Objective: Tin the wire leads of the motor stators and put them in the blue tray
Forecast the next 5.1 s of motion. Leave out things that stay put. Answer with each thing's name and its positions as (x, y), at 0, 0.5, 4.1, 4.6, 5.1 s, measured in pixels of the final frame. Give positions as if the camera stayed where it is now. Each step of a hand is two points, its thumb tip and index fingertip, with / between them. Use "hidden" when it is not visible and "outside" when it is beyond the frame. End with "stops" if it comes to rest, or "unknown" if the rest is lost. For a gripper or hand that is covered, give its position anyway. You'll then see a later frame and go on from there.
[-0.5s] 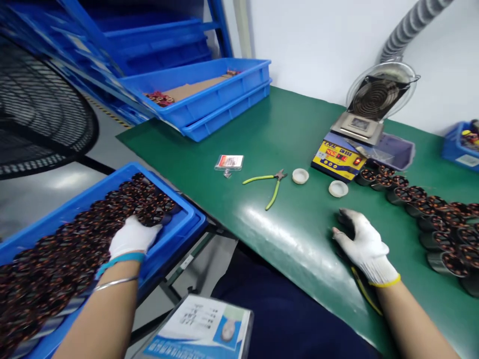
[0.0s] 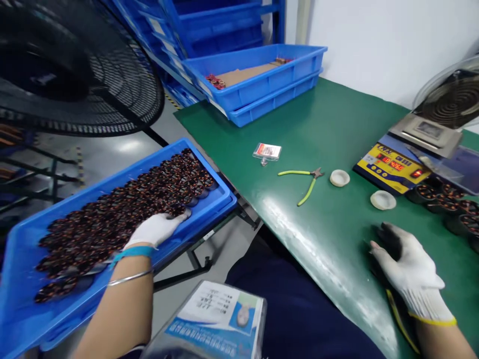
left hand: (190, 210)/(177, 220) (208, 190)/(199, 186) (346, 285)/(358, 272) unknown
right hand: (373, 239)/(382, 225) (371, 240)/(383, 225) (361, 343)/(370, 293) unknown

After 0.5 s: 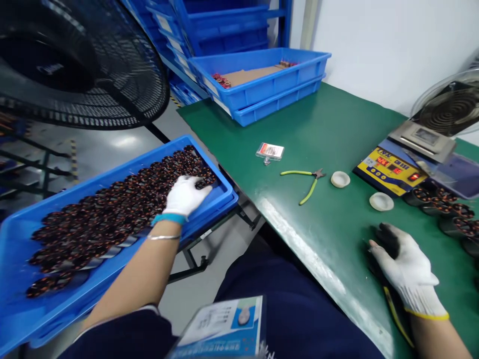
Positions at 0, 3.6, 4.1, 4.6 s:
left hand: (209, 188)/(200, 184) (348, 279)/(358, 268) unknown
right hand: (368, 240)/(380, 227) (363, 333)/(371, 287) unknown

